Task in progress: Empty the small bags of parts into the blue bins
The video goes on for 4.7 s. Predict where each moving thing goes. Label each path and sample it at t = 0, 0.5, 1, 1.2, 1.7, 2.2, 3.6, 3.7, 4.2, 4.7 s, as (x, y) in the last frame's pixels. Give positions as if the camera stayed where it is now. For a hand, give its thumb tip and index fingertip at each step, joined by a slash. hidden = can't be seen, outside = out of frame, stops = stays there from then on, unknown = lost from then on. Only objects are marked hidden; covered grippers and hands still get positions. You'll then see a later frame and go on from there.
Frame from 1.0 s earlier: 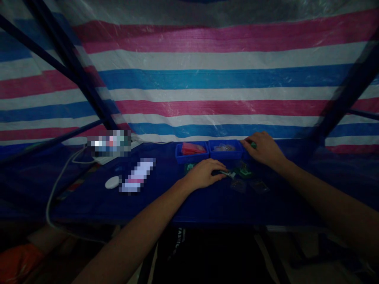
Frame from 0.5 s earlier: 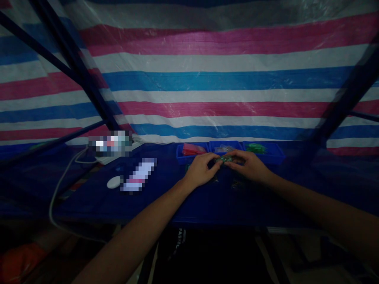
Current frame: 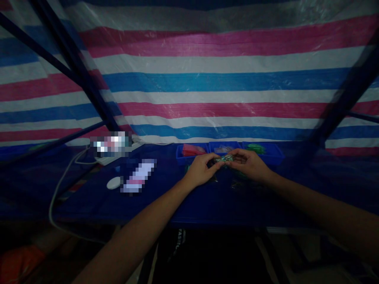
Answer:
left hand: (224, 163)/(223, 162) (223, 162)/(226, 153) (222, 166)/(218, 142) (224, 165)/(221, 151) (217, 159)/(222, 155) (224, 162)/(222, 162) (220, 161)/(221, 159) (221, 161)/(221, 159) (220, 163)/(224, 160) (224, 165)/(224, 159)
right hand: (227, 165)/(227, 159) (227, 165)/(226, 161) (226, 165)/(225, 150) (227, 162)/(226, 152) (228, 159)/(228, 151) (228, 160)/(227, 154) (227, 161)/(226, 157) (228, 160)/(228, 153) (229, 163)/(227, 160) (231, 159)/(226, 160)

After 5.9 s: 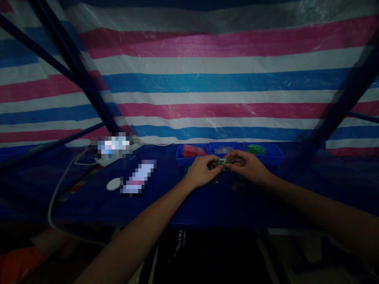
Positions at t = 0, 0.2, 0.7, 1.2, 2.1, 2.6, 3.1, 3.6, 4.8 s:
small clear bag of green parts: (223, 163) (223, 163) (224, 167) (225, 167) (251, 146) hidden hidden hidden hidden
small clear bag of metal parts: hidden hidden hidden hidden hidden hidden hidden (231, 168) (223, 164)
left hand: (223, 168)/(223, 164) (223, 168)/(222, 166) (225, 172)/(224, 170) (226, 175)/(225, 171) (226, 174)/(225, 164) (223, 175)/(224, 167) (223, 175)/(224, 167) (222, 175)/(224, 167) (221, 165)/(224, 163)
right hand: (227, 167)/(225, 159) (226, 169)/(224, 161) (227, 175)/(226, 164) (228, 175)/(228, 165) (252, 142)/(247, 139) unknown

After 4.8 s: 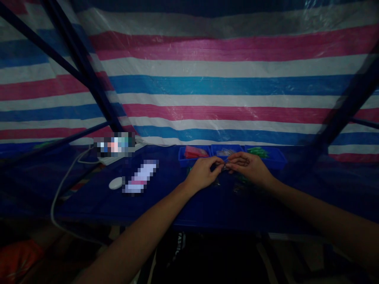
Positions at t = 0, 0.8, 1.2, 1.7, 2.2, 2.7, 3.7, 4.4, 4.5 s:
small clear bag of metal parts: (226, 166) (223, 161) (225, 161) stops
left hand: (224, 166)/(226, 165) (224, 166)/(222, 157) (224, 167)/(223, 159) (224, 167)/(223, 157) (224, 165)/(222, 153) (223, 162)/(222, 153) (225, 164)/(226, 166) (225, 162)/(225, 159) (225, 162)/(226, 159)

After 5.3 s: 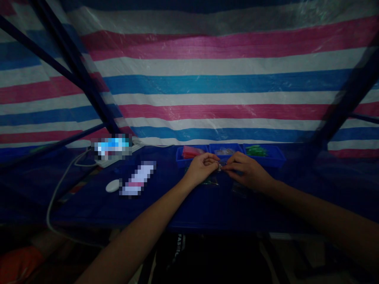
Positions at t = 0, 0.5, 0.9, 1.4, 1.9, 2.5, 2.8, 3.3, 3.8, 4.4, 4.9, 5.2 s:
small clear bag of metal parts: (220, 166) (223, 162) (224, 161) (224, 162) (228, 152) hidden hidden hidden hidden hidden hidden hidden
clear bag of green plastic plugs: hidden hidden hidden hidden (244, 176) (244, 176) (244, 176) (238, 179) (226, 169) (223, 161) (226, 159) (227, 161)
small clear bag of brownish screws: (239, 190) (239, 190) (239, 190) (239, 190) (239, 190) (239, 190) (239, 190) (236, 189) (225, 180) stops
left hand: (220, 165)/(219, 161) (219, 166)/(223, 163) (223, 168)/(224, 158) (224, 167)/(224, 163) (230, 182)/(230, 168) (223, 175)/(226, 174) (223, 176)/(225, 172) (222, 175)/(225, 170) (221, 169)/(225, 158) (223, 166)/(222, 156) (224, 166)/(224, 154) (226, 166)/(225, 151)
right hand: (228, 172)/(221, 171) (229, 166)/(226, 163) (228, 166)/(225, 158) (228, 169)/(224, 160) (235, 154)/(230, 151) (229, 168)/(225, 164) (236, 189)/(230, 173) (236, 193)/(225, 181) (229, 165)/(223, 162) (228, 166)/(225, 153) (228, 163)/(228, 151) (229, 164)/(229, 160)

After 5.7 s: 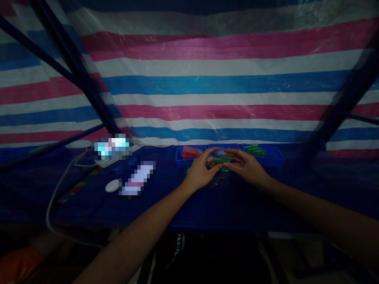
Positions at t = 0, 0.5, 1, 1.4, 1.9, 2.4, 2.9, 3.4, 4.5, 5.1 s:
clear bag of green plastic plugs: (221, 159) (228, 159) (221, 159) (228, 156) (221, 159) (224, 160) (224, 158) (219, 162) (255, 151) hidden
left hand: (222, 165)/(220, 150) (223, 165)/(223, 155) (220, 164)/(221, 158) (222, 165)/(223, 158) (221, 163)/(221, 160) (216, 163)/(221, 159) (222, 168)/(225, 161) (221, 164)/(220, 155) (227, 183)/(229, 177) (215, 174)/(216, 170)
right hand: (226, 166)/(225, 153) (228, 160)/(232, 157) (228, 160)/(229, 154) (229, 159)/(233, 154) (228, 161)/(230, 155) (230, 162)/(228, 159) (231, 163)/(227, 164) (228, 163)/(227, 154) (254, 149)/(262, 151) (251, 145)/(260, 147)

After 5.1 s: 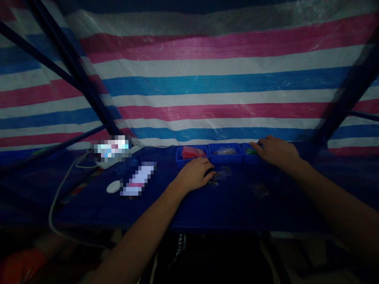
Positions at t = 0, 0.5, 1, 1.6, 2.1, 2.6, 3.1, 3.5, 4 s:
small clear bag of dark green parts: hidden hidden (200, 184) (199, 186) (198, 189) (200, 188) (218, 193) (220, 192) (221, 180)
left hand: (215, 173)/(216, 170) (212, 175)/(214, 169) (207, 171)/(213, 170) (210, 173)/(203, 172) (215, 176)/(205, 182) (217, 169)/(206, 180) (227, 182)/(223, 179) (221, 167)/(220, 170) (221, 167)/(224, 168)
right hand: (251, 144)/(260, 146) (245, 150)/(251, 152) unknown

